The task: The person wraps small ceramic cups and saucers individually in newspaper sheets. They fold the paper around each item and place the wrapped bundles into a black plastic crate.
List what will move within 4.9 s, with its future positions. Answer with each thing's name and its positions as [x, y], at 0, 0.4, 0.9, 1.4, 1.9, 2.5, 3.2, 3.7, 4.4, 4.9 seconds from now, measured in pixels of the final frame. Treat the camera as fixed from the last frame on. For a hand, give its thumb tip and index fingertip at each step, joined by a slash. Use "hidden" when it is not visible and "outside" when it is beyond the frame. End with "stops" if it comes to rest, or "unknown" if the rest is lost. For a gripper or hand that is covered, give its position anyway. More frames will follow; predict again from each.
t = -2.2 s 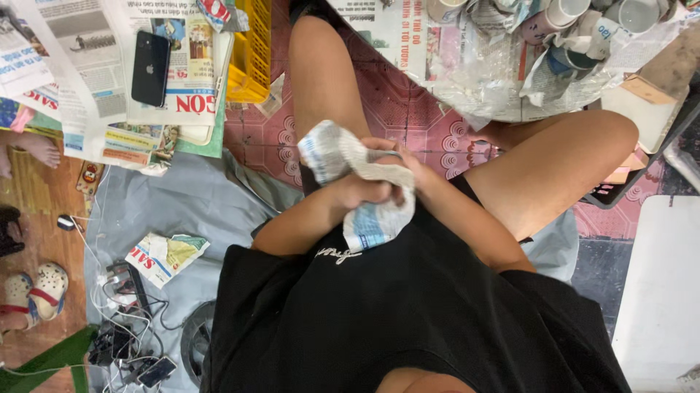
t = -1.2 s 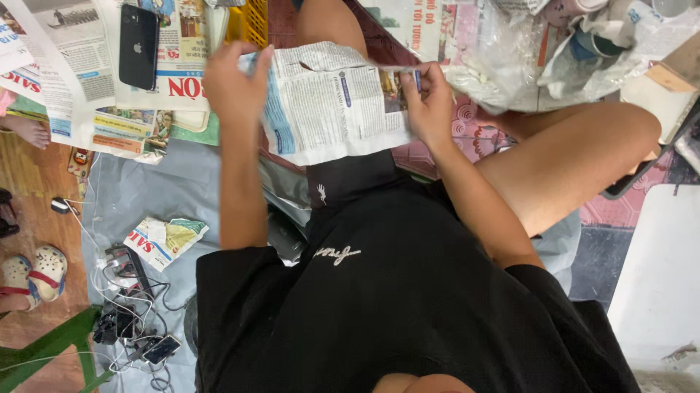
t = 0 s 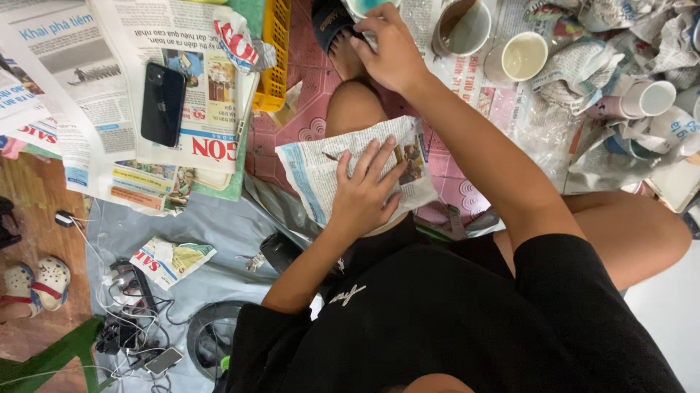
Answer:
newspaper sheet with blue print: [352, 172] [356, 173] [358, 185] [380, 170] [389, 168] [353, 186] [365, 189] [355, 194] [356, 185] [354, 175]
white cup with turquoise interior: [370, 5] [346, 84] [365, 173] [369, 177] [358, 187] hidden hidden hidden hidden hidden
left hand: [400, 196]/[404, 165] [404, 206]/[403, 185] [322, 196]/[295, 192] [335, 199]/[337, 190] [364, 207]/[363, 193] [352, 219]/[353, 198] [356, 164]/[367, 146] [353, 168]/[366, 152] [312, 198]/[322, 186] [344, 200]/[337, 198]
right hand: [356, 43]/[357, 29] [358, 141]/[354, 121] [377, 207]/[381, 201] [377, 208]/[384, 202] [418, 142]/[424, 124] [357, 214]/[360, 182] [408, 208]/[417, 179] [386, 214]/[383, 196] [369, 218]/[369, 209] [366, 216]/[366, 203]

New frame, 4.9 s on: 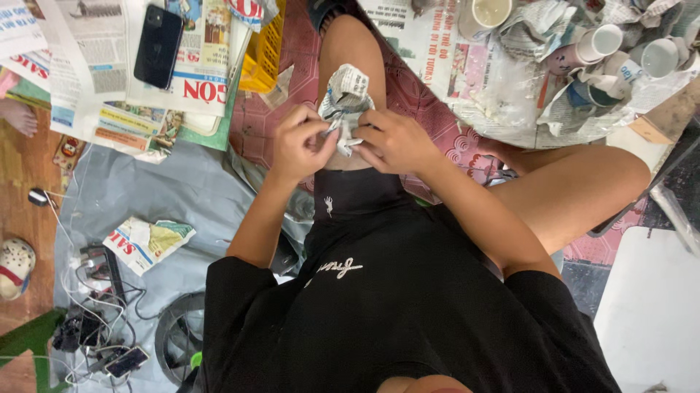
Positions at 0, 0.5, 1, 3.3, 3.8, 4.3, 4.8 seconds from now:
newspaper sheet with blue print: [347, 106] [360, 96] [469, 66] hidden hidden outside outside
white cup with blue pattern: hidden hidden [526, 1] [526, 1] outside [531, 8] [543, 88]
left hand: [337, 132]/[331, 127] [344, 143]/[355, 124] [439, 97]/[450, 81] unknown
right hand: [357, 150]/[357, 135] [370, 138]/[365, 128] [483, 113]/[506, 76] [520, 96]/[528, 73] [511, 23]/[520, 21] [519, 33]/[528, 38] [552, 101]/[554, 102]

